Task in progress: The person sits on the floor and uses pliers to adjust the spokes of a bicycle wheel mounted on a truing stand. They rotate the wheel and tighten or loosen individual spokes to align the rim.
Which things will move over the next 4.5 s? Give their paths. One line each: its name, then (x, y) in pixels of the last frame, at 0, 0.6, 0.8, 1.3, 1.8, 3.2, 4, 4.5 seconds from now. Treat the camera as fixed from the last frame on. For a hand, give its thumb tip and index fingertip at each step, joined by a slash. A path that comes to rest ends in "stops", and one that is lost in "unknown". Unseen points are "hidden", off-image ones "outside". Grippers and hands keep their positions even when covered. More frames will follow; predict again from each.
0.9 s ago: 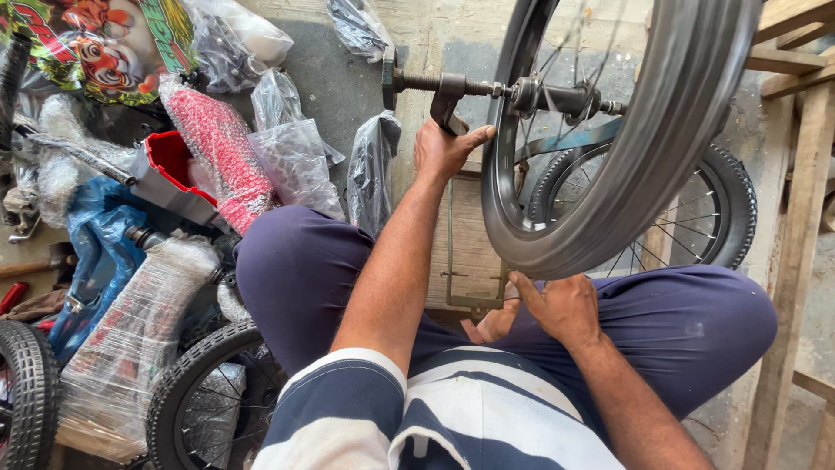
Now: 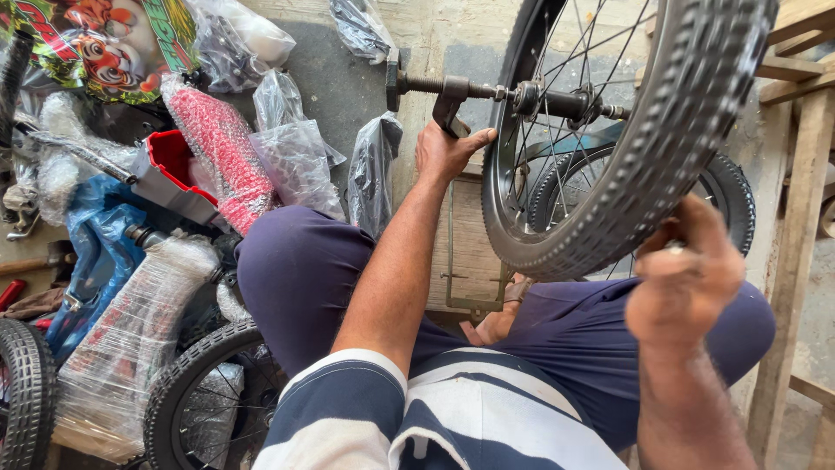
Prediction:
black bicycle wheel with knobby tire: (620, 115) (618, 115) (616, 114) (626, 119) (629, 120) (616, 76) (615, 93) (626, 98)
small round metal spoke wrench: (675, 247) hidden hidden hidden hidden hidden hidden (521, 171)
left hand: (496, 135)/(465, 144) (494, 133)/(465, 141) (494, 132)/(465, 139) (495, 134)/(466, 138) (497, 134)/(468, 140) (497, 178)/(480, 175) stops
right hand: (654, 258)/(643, 202) (512, 268)/(518, 260) (504, 275)/(515, 265) (500, 276)/(512, 266) (531, 283)/(537, 265) (511, 173)/(526, 157) (512, 181)/(535, 167) (529, 169)/(532, 158)

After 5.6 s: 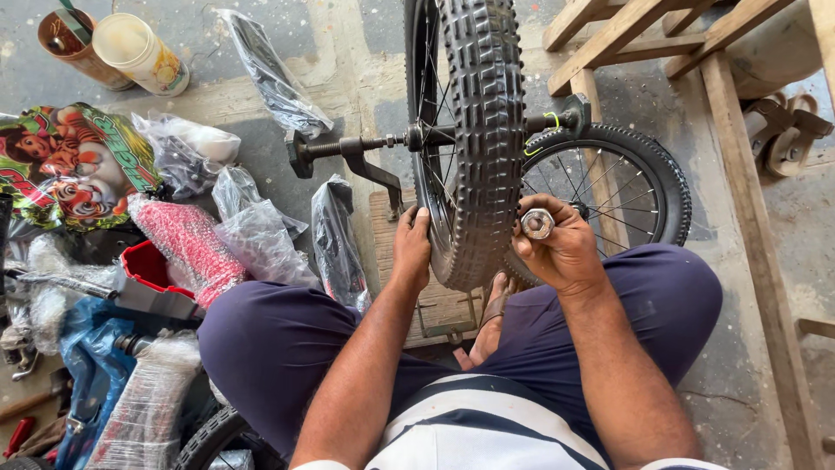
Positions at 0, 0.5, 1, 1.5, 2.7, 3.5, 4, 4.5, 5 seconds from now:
black bicycle wheel with knobby tire: (463, 134) (505, 121) (524, 114) (519, 118) (525, 111) (528, 107) (526, 105) (527, 107) (520, 106)
small round metal spoke wrench: (536, 223) (498, 210) (469, 200) (447, 203) (451, 182) (444, 183) (442, 182) (440, 185) (493, 190)
left hand: (422, 210)/(424, 204) (436, 208)/(433, 211) (433, 203)/(427, 202) (433, 202)/(428, 201) (434, 202)/(430, 204) (434, 203)/(430, 205) (433, 202)/(429, 204) (433, 201)/(429, 204) (421, 192)/(382, 189)
right hand: (540, 225)/(527, 205) (511, 220)/(499, 202) (468, 199)/(469, 186) (452, 212)/(447, 192) (449, 188)/(453, 169) (441, 195)/(448, 170) (444, 190)/(446, 168) (447, 188)/(439, 171) (492, 172)/(488, 167)

